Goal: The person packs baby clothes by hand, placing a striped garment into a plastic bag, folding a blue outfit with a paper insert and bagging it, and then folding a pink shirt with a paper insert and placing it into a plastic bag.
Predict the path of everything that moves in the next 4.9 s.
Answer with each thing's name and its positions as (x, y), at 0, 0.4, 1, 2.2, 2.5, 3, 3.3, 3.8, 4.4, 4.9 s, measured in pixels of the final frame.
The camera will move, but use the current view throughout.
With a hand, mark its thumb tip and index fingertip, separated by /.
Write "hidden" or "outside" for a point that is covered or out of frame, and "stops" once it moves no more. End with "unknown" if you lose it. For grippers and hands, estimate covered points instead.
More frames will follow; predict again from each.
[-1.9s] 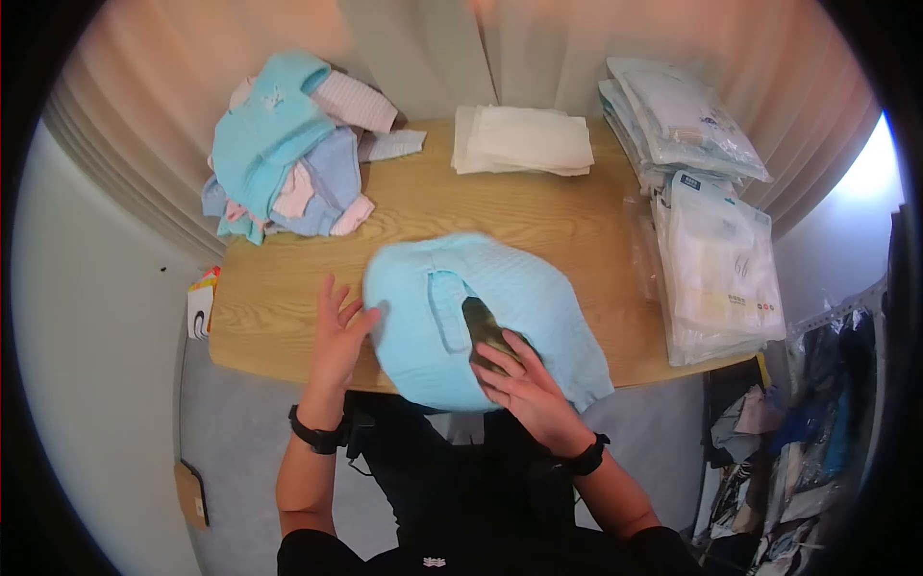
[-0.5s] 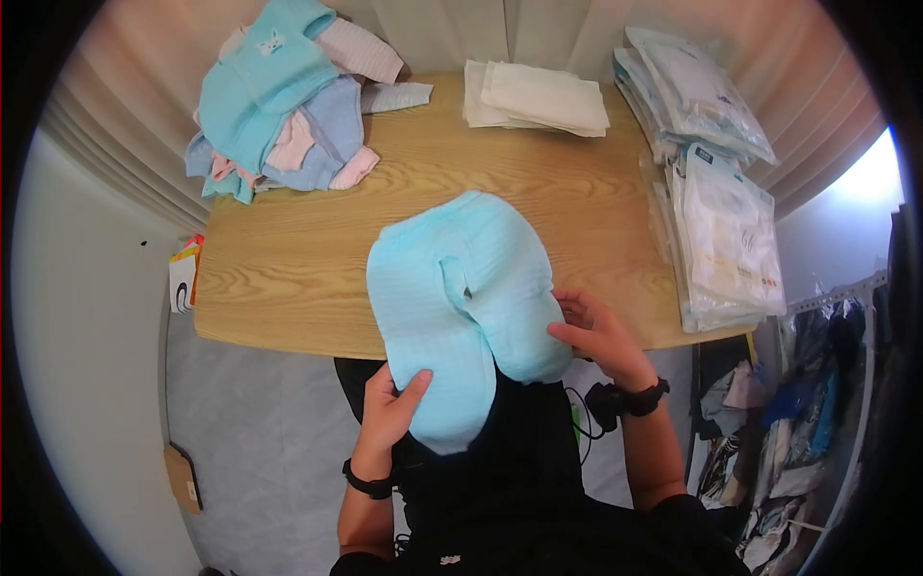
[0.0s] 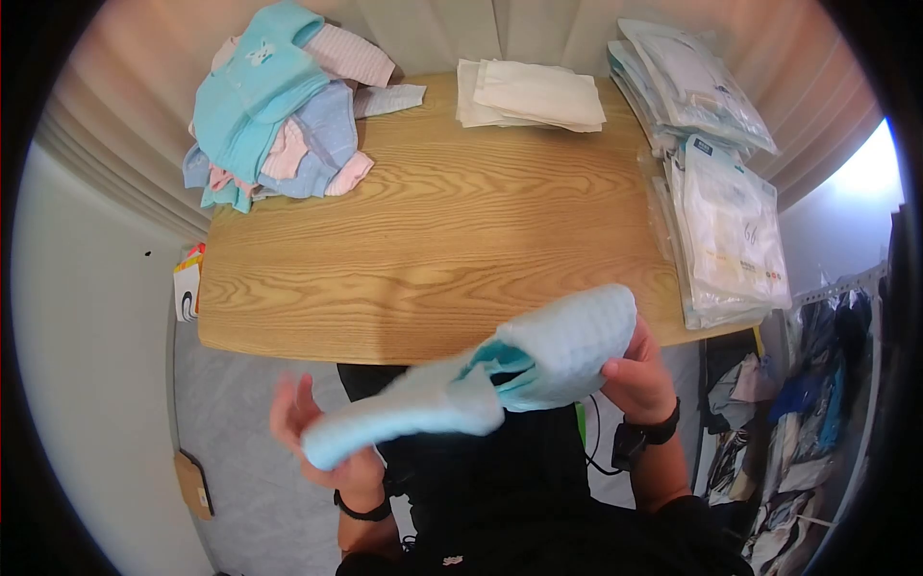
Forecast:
light blue baby pants: (498, 367) (480, 308) (492, 307) (251, 280) stops
light blue baby shirt: (257, 86) (257, 86) (257, 86) (254, 67) (254, 59) (447, 167) (529, 266) (510, 248) (475, 209) (439, 192)
left hand: (357, 412)/(324, 392) (429, 331)/(381, 294) (494, 377)/(461, 322) (345, 57)/(318, 41) (309, 52)/(281, 50) (424, 274)/(387, 233) (468, 356)/(435, 304) (441, 304)/(420, 258) (396, 222)/(379, 168) (374, 224)/(377, 175)
right hand: (606, 367)/(590, 301) (554, 309)/(570, 260) (561, 338)/(580, 286) (525, 352)/(520, 333) (529, 347)/(523, 325) (572, 330)/(573, 269) (590, 355)/(620, 301) (554, 351)/(563, 309) (509, 325)/(517, 276) (590, 189)/(585, 170)

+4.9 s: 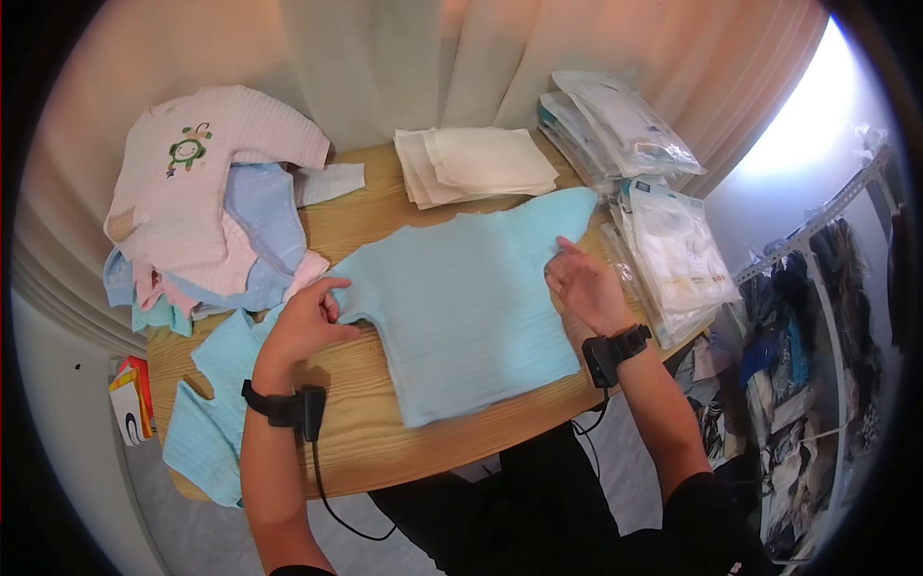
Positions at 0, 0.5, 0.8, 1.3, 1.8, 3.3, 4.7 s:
light blue baby shirt: (464, 305) (440, 323) (421, 335) (421, 335) (421, 335) (421, 335) (458, 370)
white paper insert sheet: (489, 157) (489, 157) (482, 158) (478, 155) (517, 225) (435, 325) (459, 284)
left hand: (357, 337)/(344, 278) (323, 283)/(320, 266) (315, 274)/(320, 263) (312, 275)/(320, 265) (321, 291)/(336, 280) (344, 314)/(342, 305) (336, 301)/(346, 291)
right hand: (571, 258)/(557, 238) (563, 268)/(567, 245) (513, 192)/(503, 184) (513, 182)/(498, 152) (552, 263)/(577, 199) (527, 339)/(527, 326) (538, 322)/(540, 285)

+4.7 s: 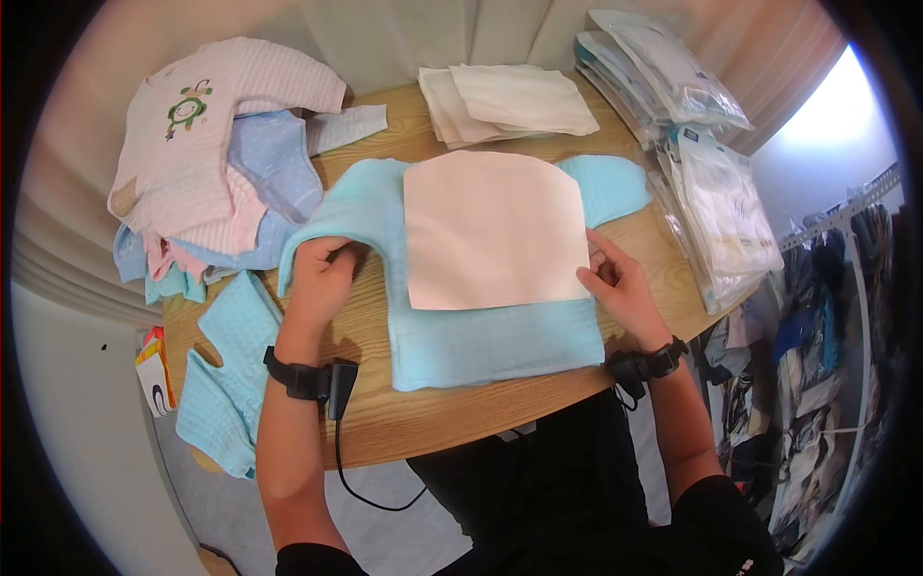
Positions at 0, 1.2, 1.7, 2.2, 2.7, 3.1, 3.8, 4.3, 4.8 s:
light blue baby shirt: (493, 331) (480, 328) (477, 322) (474, 322) (463, 310) (471, 328) (473, 273) (478, 269) (471, 258)
white paper insert sheet: (495, 230) (508, 252) (497, 245) (464, 266) (464, 266) (464, 266) (464, 266) (464, 266) hidden
left hand: (354, 252)/(366, 241) (409, 267)/(401, 214) (395, 261)/(403, 236) (403, 274)/(403, 238) (405, 274)/(403, 236) (414, 282)/(400, 218) (412, 289)/(407, 235) (412, 309)/(412, 233) (399, 265)/(403, 226)
right hand: (582, 276)/(585, 234) (557, 297)/(557, 248) (555, 296)/(551, 253) (608, 213)/(609, 178) (511, 315)/(503, 237) (539, 406)/(522, 357) (562, 265)/(570, 242) (521, 377)/(520, 362) (466, 389)/(441, 341)

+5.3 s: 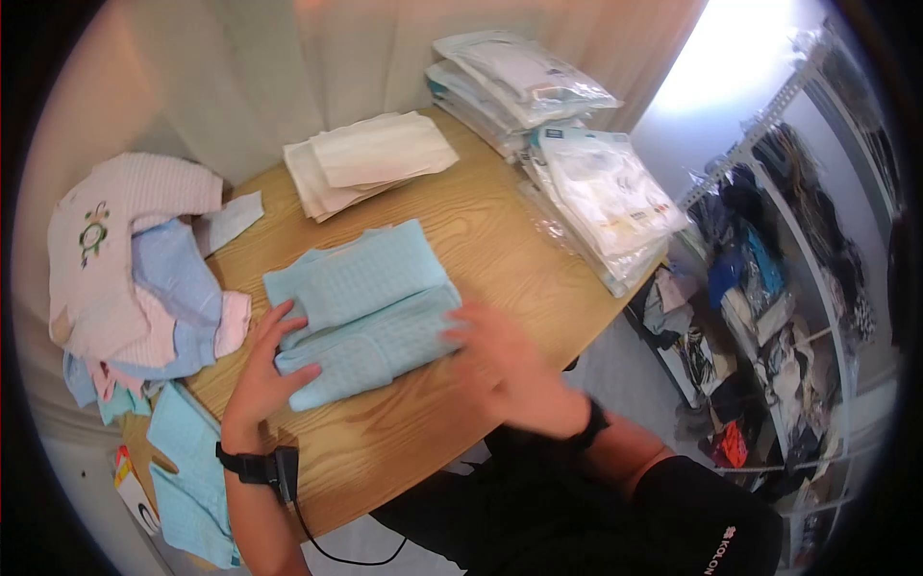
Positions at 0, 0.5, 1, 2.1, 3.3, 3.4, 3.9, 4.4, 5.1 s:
light blue baby shirt: (361, 314) (371, 310) (455, 349) (434, 370) (472, 354) (478, 352) (507, 333) (510, 364) (555, 404)
frosted plastic bag with yellow label: (609, 192) (626, 193) (624, 193) (98, 432) (297, 321) (290, 332) (321, 368) (317, 362) (357, 383)
left hand: (318, 374)/(303, 323) (324, 375)/(309, 325) (412, 466)/(387, 426) unknown
right hand: (462, 371)/(448, 338) (617, 275)/(625, 245) (632, 254)/(633, 243) (522, 404)/(498, 389) (504, 386)/(476, 350) (506, 388)/(483, 348) (527, 336)/(519, 273) (543, 353)/(540, 295) (598, 389)/(578, 359)

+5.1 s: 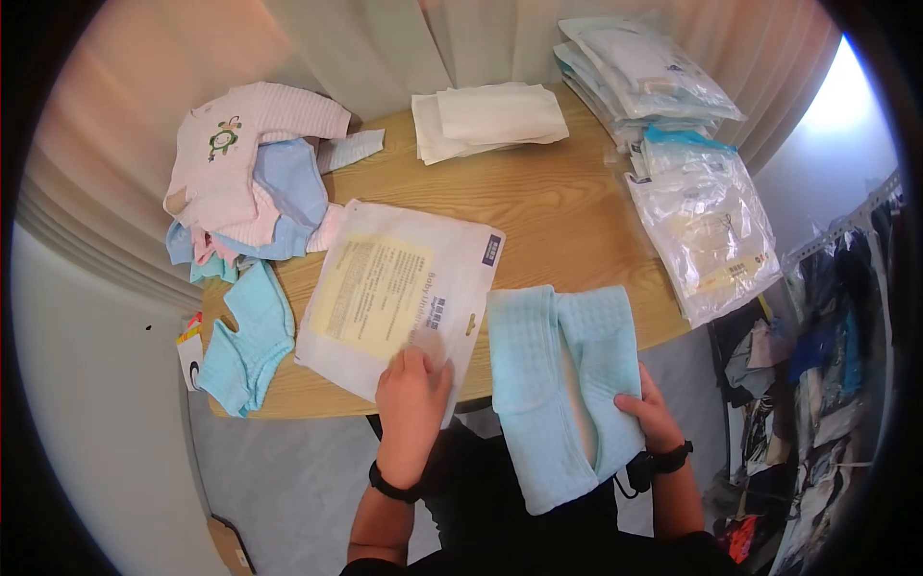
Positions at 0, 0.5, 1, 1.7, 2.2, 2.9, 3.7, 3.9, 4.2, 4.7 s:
light blue baby pants: (249, 343) (249, 343) (249, 343) (249, 343) (249, 343) (249, 343) (249, 343) (246, 337) (305, 367) (351, 426)
light blue baby shirt: (565, 392) (547, 406) (583, 370) (569, 342) (561, 340) (559, 331) hidden hidden hidden hidden
white paper insert sheet: (580, 408) (550, 425) (556, 386) (544, 338) (527, 341) hidden hidden hidden hidden hidden
frosted plastic bag with yellow label: (401, 300) (404, 292) (445, 305) (466, 265) (456, 273) (455, 286) (498, 270) stops
left hand: (429, 364)/(427, 369) (435, 372)/(442, 338) (481, 421)/(514, 385) (446, 392)/(457, 377) (454, 414)/(473, 393) (496, 372)/(507, 344) (276, 401)/(238, 370) (287, 390)/(258, 360) (311, 445)/(294, 416) (313, 464)/(291, 442)
right hand: (616, 399)/(614, 362) (599, 412)/(590, 371) (610, 386)/(619, 350) (595, 355)/(607, 328) (581, 353)/(592, 328) (525, 377)/(538, 342) (554, 424)/(530, 398) (525, 459)/(504, 440) (435, 467)/(419, 434) (384, 401)/(384, 352)

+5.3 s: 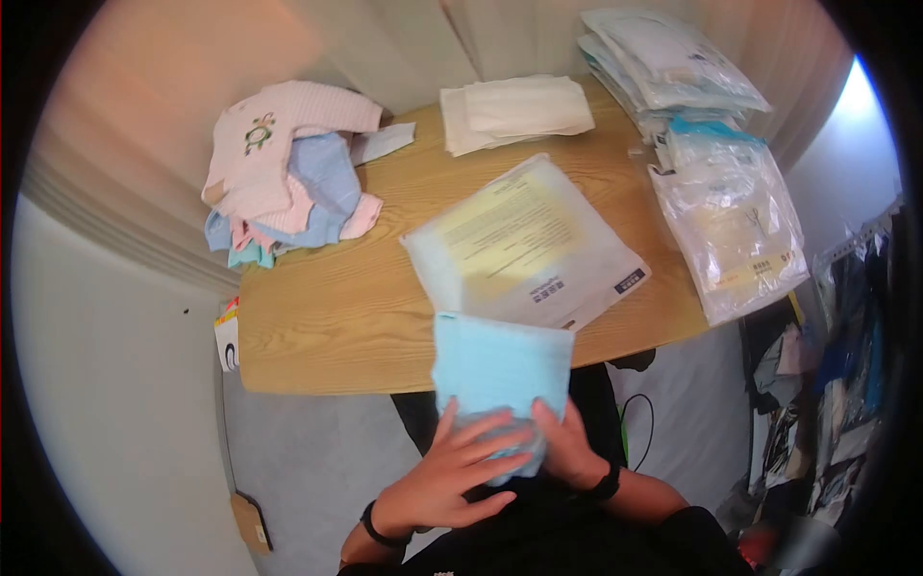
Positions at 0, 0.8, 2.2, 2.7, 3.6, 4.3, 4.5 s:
light blue baby pants: (500, 382) (611, 375) (567, 370) (572, 353) hidden (548, 326) (546, 318)
frosted plastic bag with yellow label: (522, 248) (529, 236) (553, 286) (552, 273) (555, 262) stops
left hand: (495, 487)/(523, 453) (529, 288)/(535, 269) (537, 398)/(535, 355) (557, 349)/(553, 318) (594, 306)/(583, 287) (525, 286)/(521, 269) (501, 282)/(507, 264)
right hand: (533, 403)/(525, 376) (661, 377)/(656, 341) (609, 348)/(605, 314) (594, 333)/(614, 297) (585, 322)/(596, 283) (583, 311)/(595, 279) (597, 302)/(606, 277)

